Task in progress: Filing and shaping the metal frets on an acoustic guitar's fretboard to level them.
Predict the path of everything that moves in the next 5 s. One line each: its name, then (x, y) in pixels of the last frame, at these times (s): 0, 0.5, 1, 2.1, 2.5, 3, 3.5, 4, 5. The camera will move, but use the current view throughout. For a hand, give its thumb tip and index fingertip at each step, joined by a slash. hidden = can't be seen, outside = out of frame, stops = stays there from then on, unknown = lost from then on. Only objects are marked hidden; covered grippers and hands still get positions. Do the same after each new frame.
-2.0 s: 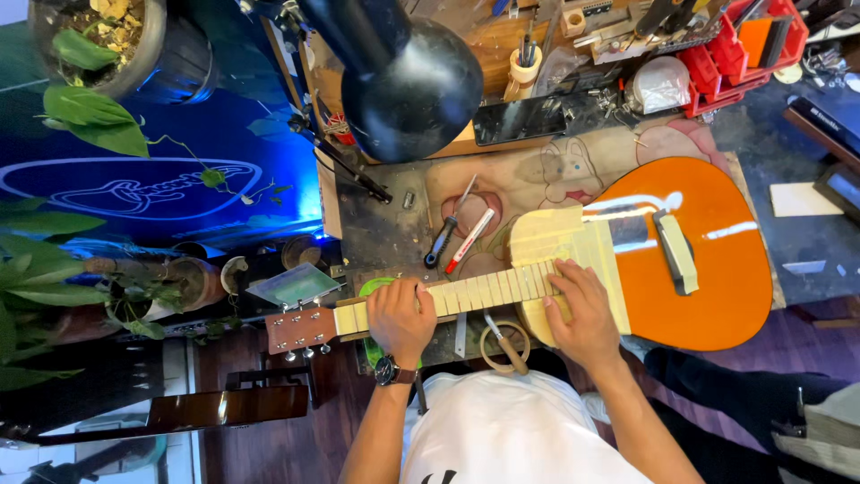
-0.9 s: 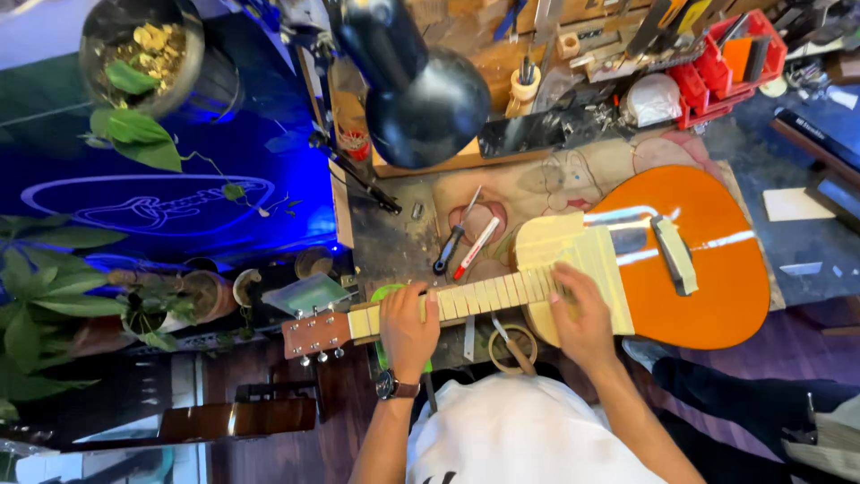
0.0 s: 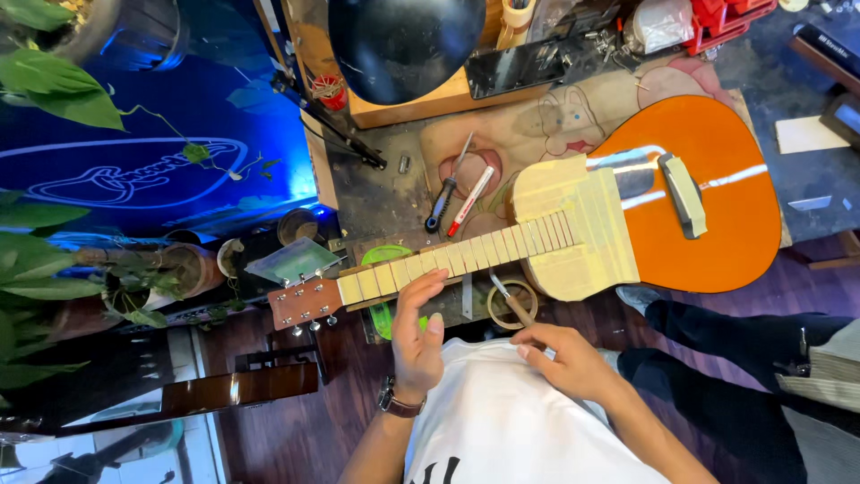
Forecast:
offset metal fret file with wooden handle: (512, 302) (512, 302) (512, 302) (512, 302) (512, 302) (514, 293) (553, 328) (588, 300) (571, 294)
right hand: (523, 349)/(512, 345) (575, 362)/(580, 377) (583, 360)/(585, 371) (603, 355)/(604, 365) (552, 359)/(545, 348) (519, 316)/(517, 294) (562, 348)/(554, 313) (594, 319)/(593, 284) (572, 322)/(572, 288)

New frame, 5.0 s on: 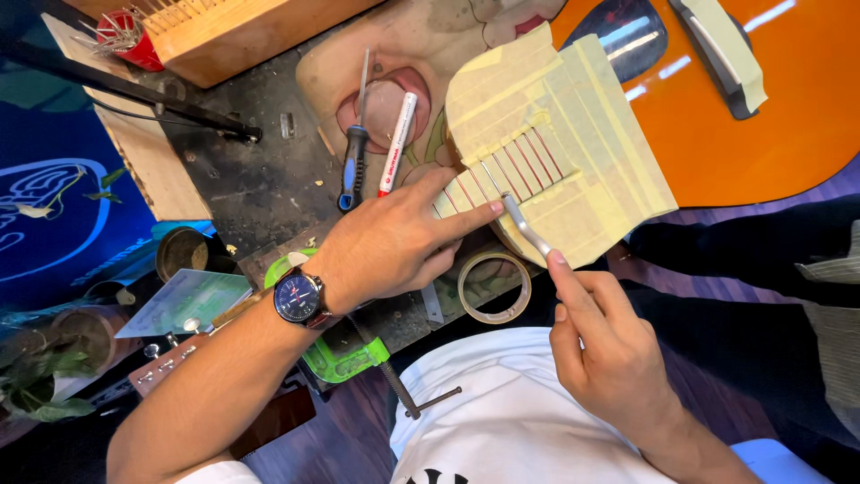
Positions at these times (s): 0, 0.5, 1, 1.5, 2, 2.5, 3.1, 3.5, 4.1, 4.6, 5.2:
offset metal fret file with wooden handle: (558, 262) (526, 218) (558, 265) (532, 221) (521, 205) (532, 222) (517, 205) (540, 237) (573, 260) (560, 260) (549, 247)
right hand: (569, 306)/(558, 257) (547, 268)/(525, 213) (574, 313)/(557, 261) (552, 275)/(533, 217) (541, 265)/(520, 201) (550, 277)/(532, 220) (539, 267)/(517, 202) (559, 287)/(540, 233) (583, 288)/(572, 233) (572, 296)/(558, 243) (565, 302)/(555, 242)

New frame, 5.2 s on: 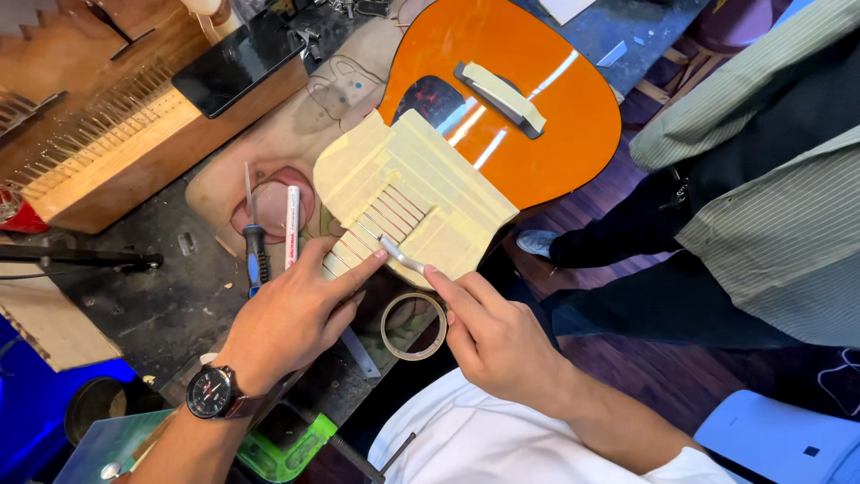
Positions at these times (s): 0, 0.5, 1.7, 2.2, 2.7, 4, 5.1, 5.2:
offset metal fret file with wooden handle: (435, 277) (435, 274) (473, 264) (473, 271) (461, 294) (483, 275) stops
left hand: (351, 302)/(383, 250) (352, 301)/(384, 248) (353, 301)/(378, 250) (354, 302)/(379, 252) (355, 301)/(380, 252) (259, 245)/(242, 221) (264, 232)/(255, 204) (263, 234)/(252, 204)
right hand: (457, 316)/(430, 269) (460, 312)/(429, 267) (491, 282)/(469, 241) (482, 297)/(474, 243) (457, 300)/(466, 319) (475, 295)/(446, 266) stops

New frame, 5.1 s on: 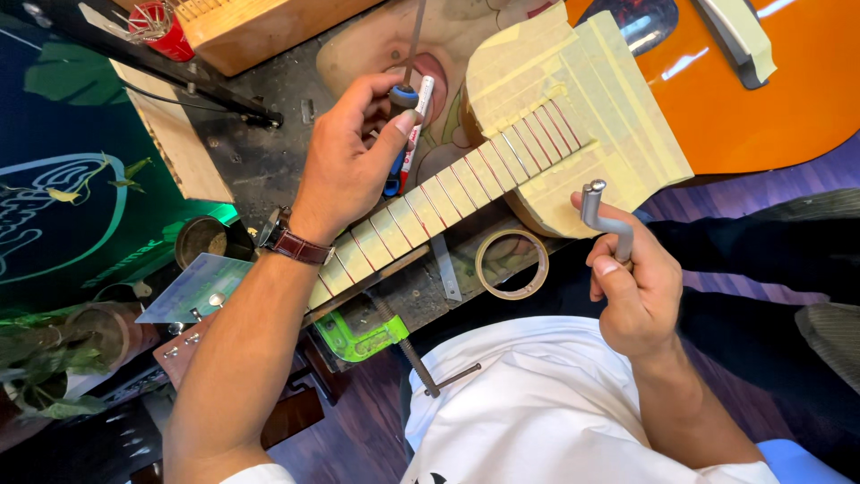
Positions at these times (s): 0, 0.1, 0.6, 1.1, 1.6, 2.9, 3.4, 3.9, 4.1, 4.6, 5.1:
offset metal fret file with wooden handle: (623, 242) (625, 241) (618, 244) (625, 310) (663, 303) (648, 286) (632, 292) (633, 297) (634, 287) (639, 290) (635, 285)
thin file with blue and black handle: (403, 97) (403, 97) (405, 93) (537, 230) (584, 236) (564, 233) (537, 240) (519, 228) (521, 237) (513, 240) (514, 243)
left hand: (410, 118)/(407, 83) (408, 119)/(404, 82) (409, 118)/(404, 76) (560, 262)/(541, 221) (503, 212)/(516, 181) (489, 200)/(519, 173) (502, 203)/(518, 170) (503, 201)/(482, 204) (510, 205)/(483, 208) (507, 210)/(486, 212) (510, 213)/(484, 216)
right hand: (604, 254)/(587, 215) (606, 257)/(587, 218) (604, 254)/(588, 209) (582, 319)/(592, 276) (603, 293)/(618, 251) (598, 286)/(586, 249) (576, 297)/(563, 255) (613, 274)/(598, 260) (614, 266)/(599, 264) (619, 267)/(613, 275) (617, 255)/(610, 272)

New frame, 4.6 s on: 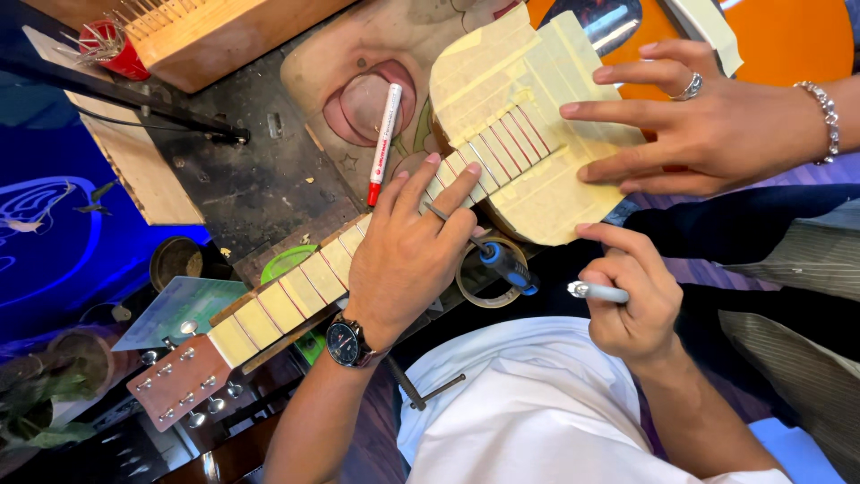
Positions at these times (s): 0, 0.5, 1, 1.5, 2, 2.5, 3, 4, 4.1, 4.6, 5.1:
offset metal fret file with wooden handle: (615, 296) (611, 290) (614, 283) (550, 343) (689, 275) (644, 300) (637, 291) (555, 267) (562, 262) (587, 218) (590, 223)
thin file with blue and black handle: (486, 250) (487, 253) (488, 261) (487, 277) (603, 227) (554, 259) (545, 258) (327, 158) (314, 147) (321, 124) (331, 113)
left hand: (479, 219)/(457, 223) (482, 222)/(455, 227) (485, 224)/(454, 232) (476, 229)/(458, 224) (472, 222)/(464, 174) (459, 216)/(483, 192) (454, 214)/(482, 193) (336, 164)/(347, 121) (321, 150)/(336, 115) (329, 140)/(319, 120) (346, 121)/(314, 102)
right hand: (593, 273)/(589, 280) (591, 261)/(586, 277) (594, 259)/(586, 274) (521, 334)/(524, 283) (652, 294)/(629, 237) (605, 315)/(585, 268) (595, 311)/(577, 265) (549, 303)/(535, 250) (567, 305)/(555, 227) (617, 243)/(567, 192) (602, 249)/(609, 194)

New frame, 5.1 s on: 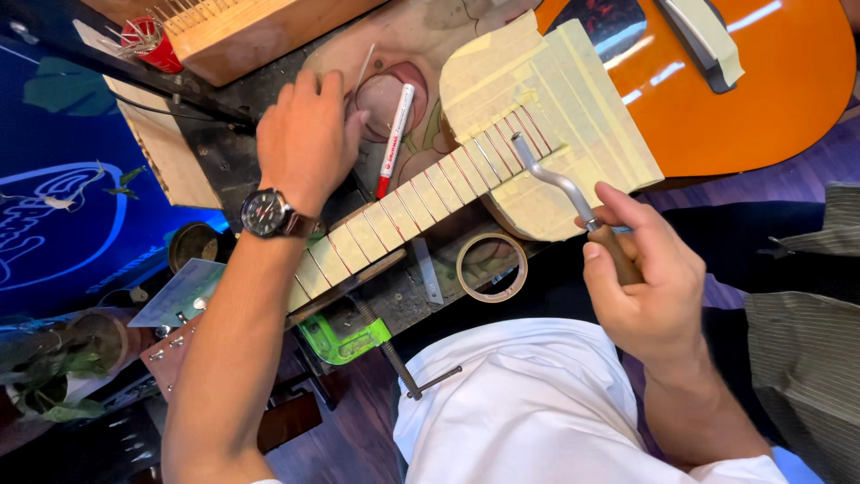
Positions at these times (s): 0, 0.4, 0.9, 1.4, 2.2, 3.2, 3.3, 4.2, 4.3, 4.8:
offset metal fret file with wooden handle: (587, 216) (596, 218) (583, 235) (590, 227) (561, 242) (547, 233) (552, 241) (554, 244) (544, 231) (541, 222)
thin file with blue and black handle: (349, 108) (343, 126) stops
left hand: (362, 116)/(333, 97) (584, 298)/(595, 224) (558, 303)/(572, 213) (503, 246)/(501, 203) (439, 207)/(500, 174) (440, 210)/(496, 177) (441, 209)/(497, 178) (447, 211)/(498, 177) stops
right hand: (598, 242)/(606, 189) (611, 245)/(626, 196) (597, 260)/(595, 228) (604, 250)/(598, 206) (577, 267)/(563, 224) (562, 268)/(550, 220) (567, 275)/(555, 229) (570, 277)/(558, 232) (561, 262)/(548, 219) (554, 254)/(543, 207)

